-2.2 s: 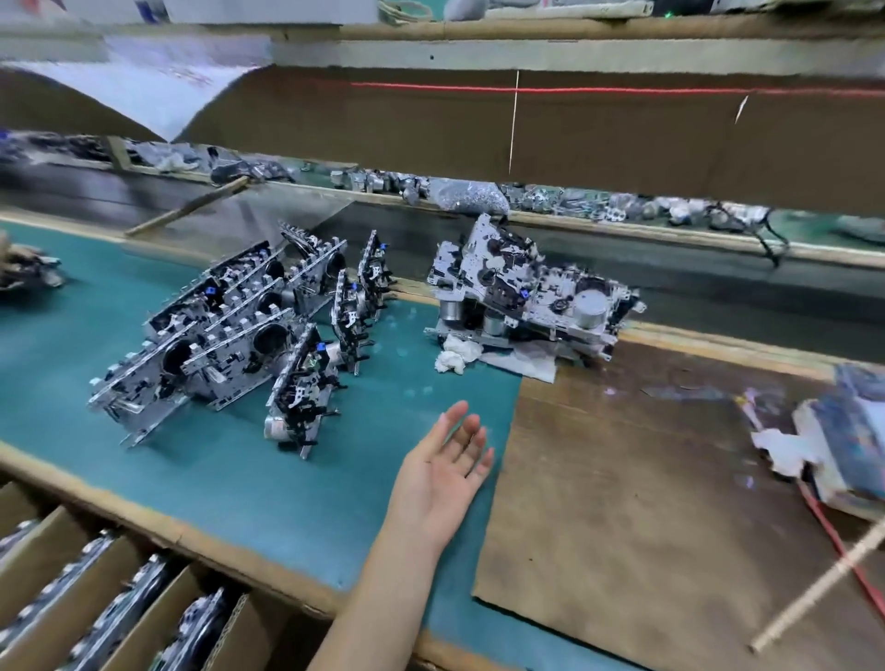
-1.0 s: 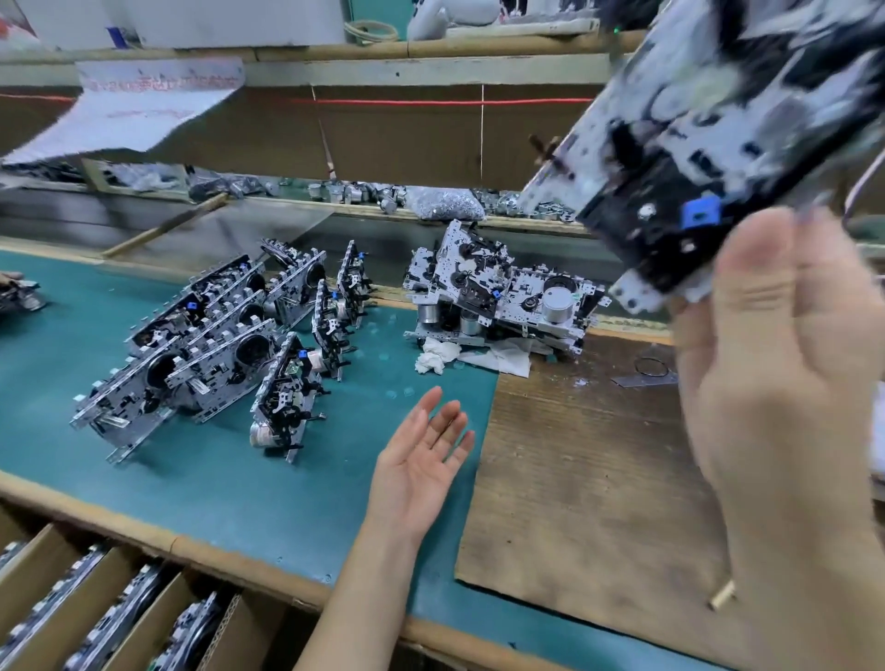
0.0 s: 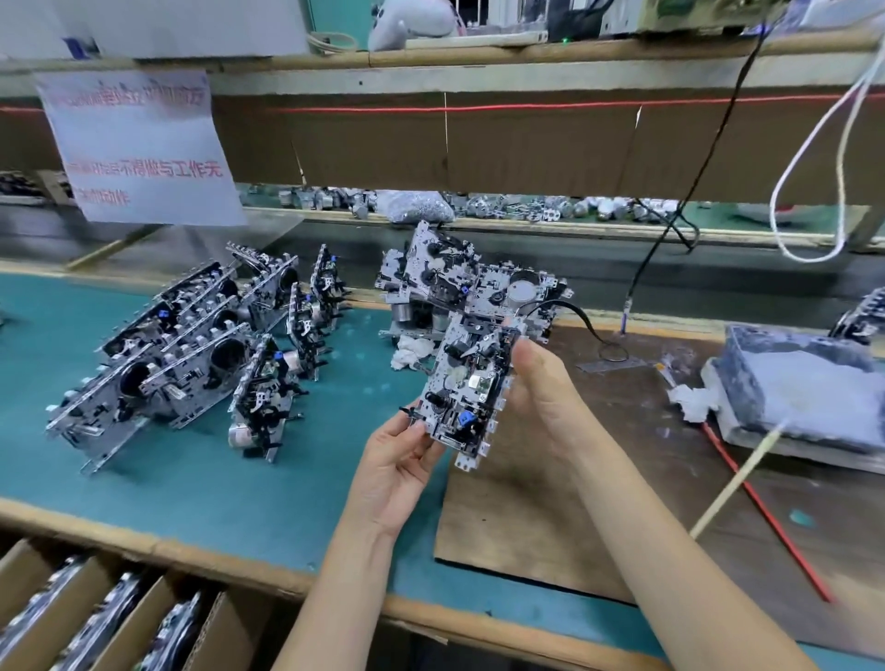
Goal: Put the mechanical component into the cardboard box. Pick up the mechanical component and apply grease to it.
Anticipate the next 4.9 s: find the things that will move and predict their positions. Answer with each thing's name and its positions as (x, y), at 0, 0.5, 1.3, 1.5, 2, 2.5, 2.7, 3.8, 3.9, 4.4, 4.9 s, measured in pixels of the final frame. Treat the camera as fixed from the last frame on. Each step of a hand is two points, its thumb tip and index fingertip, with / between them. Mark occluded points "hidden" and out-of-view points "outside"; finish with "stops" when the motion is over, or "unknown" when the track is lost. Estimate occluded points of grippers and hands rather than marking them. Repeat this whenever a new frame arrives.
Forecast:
metal cassette mechanism: (470, 387) (481, 399) (143, 523) outside hidden hidden hidden hidden hidden hidden hidden
metal cassette mechanism: (263, 398) (263, 398) (263, 398) (263, 398) (263, 398) (263, 398) (263, 398) (263, 398) (263, 398) (263, 398) (285, 390)
black power cable with connector: (626, 307) (648, 321) stops
right hand: (505, 339)/(472, 350) (513, 330)/(537, 354) (195, 493)/(172, 432) outside unknown

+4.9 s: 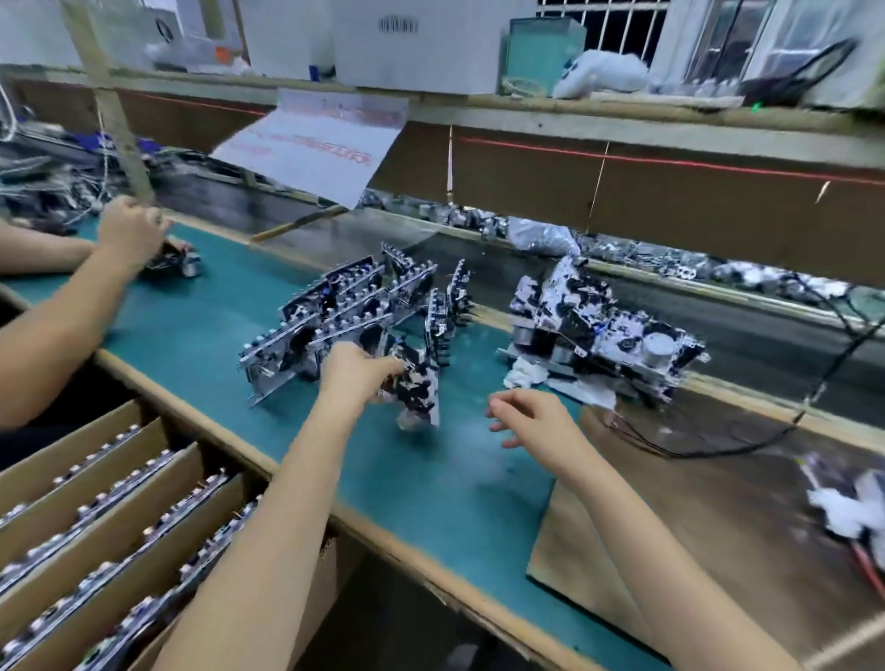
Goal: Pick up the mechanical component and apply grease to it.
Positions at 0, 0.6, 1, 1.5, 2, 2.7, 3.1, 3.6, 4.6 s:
metal cassette mechanism: (412, 380) (528, 394) (532, 415) (523, 415) (525, 417) (525, 418) (524, 417) (532, 421) (545, 427)
wooden grease brush: hidden outside outside outside outside outside outside outside (876, 634)
black power cable with connector: (805, 405) (805, 405) (805, 405) (807, 401) (832, 430) (800, 424) (812, 428) (874, 442) (874, 442)
left hand: (399, 365)/(377, 374) (477, 394)/(503, 414) (507, 420)/(525, 416) (502, 418)/(521, 420) (507, 415)/(523, 419) (499, 418)/(524, 418) (497, 417)/(526, 417) (504, 416)/(537, 419) (509, 413)/(536, 427)
right hand: (491, 400)/(482, 405) (592, 372)/(588, 390) (611, 373)/(606, 404) (590, 420)/(616, 433) (613, 401)/(642, 440) (609, 405)/(642, 444) (605, 406)/(637, 446) (548, 457)/(580, 334) (839, 571)/(841, 584)

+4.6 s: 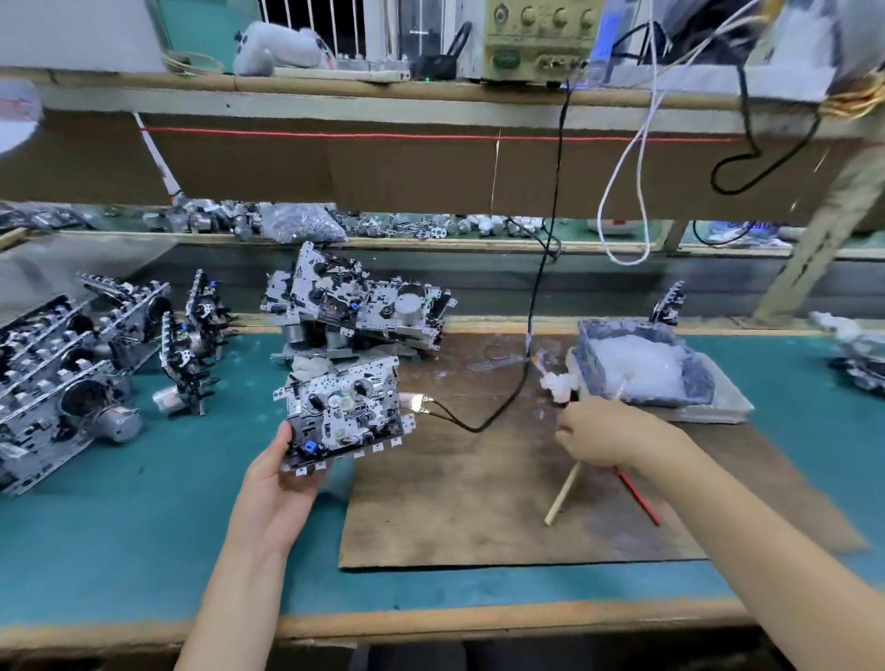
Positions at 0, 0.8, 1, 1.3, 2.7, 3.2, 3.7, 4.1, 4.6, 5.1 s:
wooden grease brush: (581, 462) (538, 330) (462, 371) (424, 392) (349, 361) (406, 419) (401, 423) (393, 418) (393, 415) (565, 419)
left hand: (287, 419)/(308, 422) (295, 419)/(322, 424) (294, 419)/(319, 423) (298, 419)/(325, 416) (289, 423)/(319, 418) (282, 421)/(303, 423) stops
right hand: (559, 429)/(565, 437) (518, 325)/(494, 307) (445, 372)/(418, 367) (417, 396)/(389, 397) (345, 455)/(334, 358) (395, 417)/(376, 415) (399, 423)/(382, 427) (391, 418)/(379, 421) (388, 413)/(374, 409) (561, 394)/(572, 369)

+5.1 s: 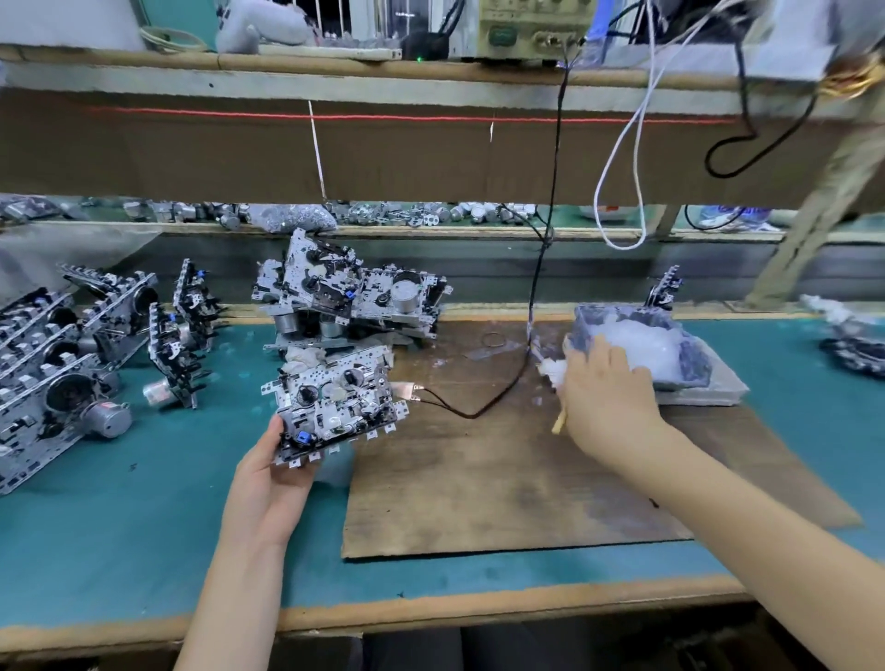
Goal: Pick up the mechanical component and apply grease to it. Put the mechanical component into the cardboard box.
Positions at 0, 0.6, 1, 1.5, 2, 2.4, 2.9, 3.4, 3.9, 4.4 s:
metal cassette mechanism: (336, 401) (342, 401) (340, 398) (361, 372) hidden hidden hidden hidden hidden hidden
wooden grease brush: (568, 404) (567, 429) stops
left hand: (280, 415)/(300, 413) (288, 414)/(304, 404) (289, 413)/(318, 401) (307, 409)/(341, 396) unknown
right hand: (562, 380)/(572, 354) (527, 387)/(520, 387) (321, 454)/(319, 468) (333, 399)/(327, 406) unknown

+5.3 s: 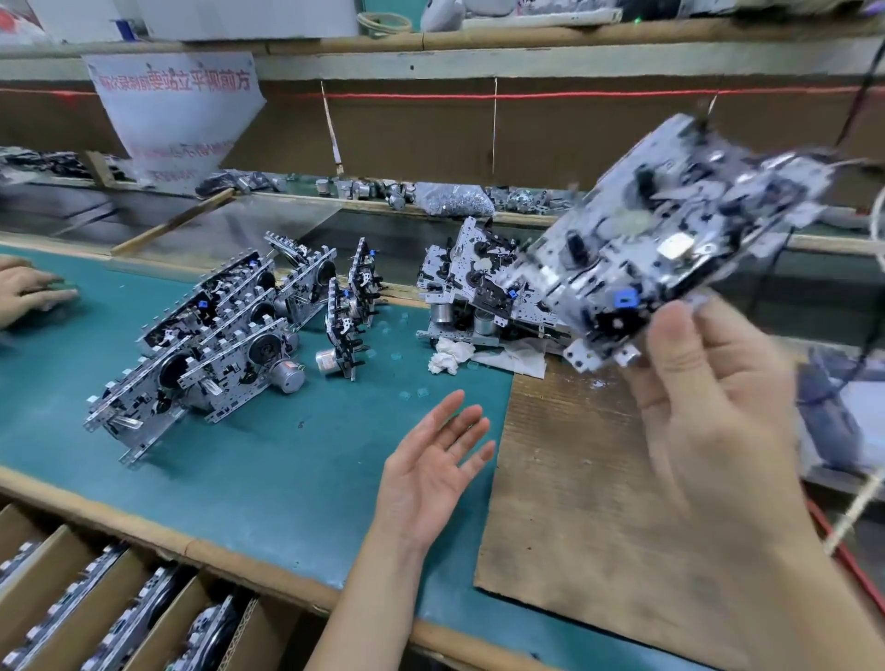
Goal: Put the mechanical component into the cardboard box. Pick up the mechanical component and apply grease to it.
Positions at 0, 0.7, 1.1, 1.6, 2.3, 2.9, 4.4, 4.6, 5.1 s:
metal cassette mechanism: hidden (510, 404) (514, 412) (409, 404) outside outside hidden hidden hidden
metal cassette mechanism: (340, 331) (340, 331) (340, 331) (340, 331) (340, 331) hidden (359, 376) (425, 370) (452, 397)
black power cable with connector: hidden (763, 369) (708, 348) (700, 373) stops

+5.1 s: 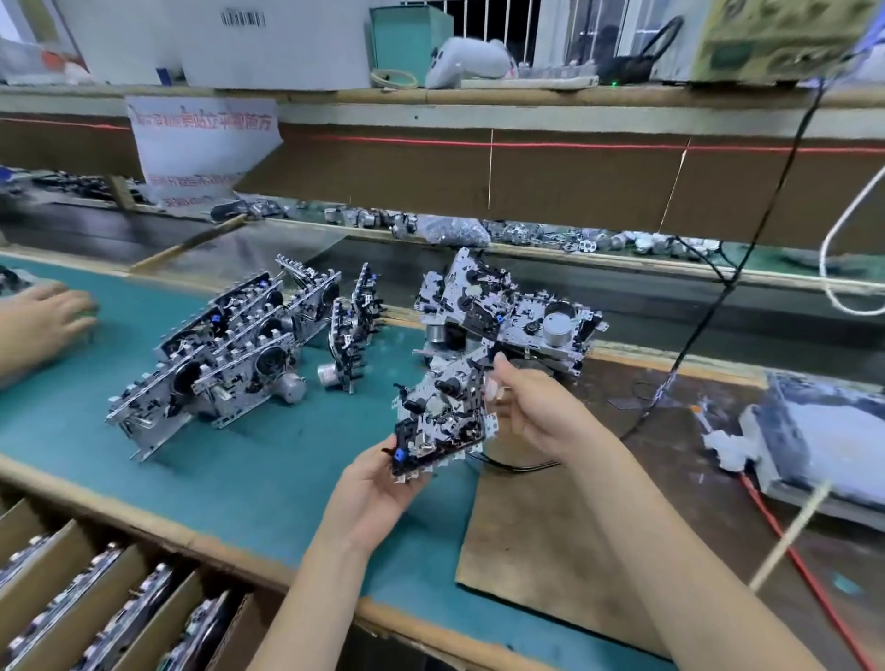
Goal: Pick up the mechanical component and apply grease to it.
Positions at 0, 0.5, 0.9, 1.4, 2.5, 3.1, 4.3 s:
black power cable with connector: (664, 389) (665, 387) (672, 383) (676, 386) (671, 387) (680, 395) (681, 396)
left hand: (415, 454)/(427, 436) (400, 436)/(426, 423) (395, 436)/(424, 425) (404, 444)/(432, 425) (403, 438)/(432, 426) (394, 435)/(422, 427) (405, 433)/(436, 434)
right hand: (486, 359)/(473, 384) (460, 435)/(478, 439) (476, 427)/(478, 438) (501, 389)/(532, 422) (501, 393)/(532, 421) (495, 385)/(509, 408) (521, 421)/(529, 446)

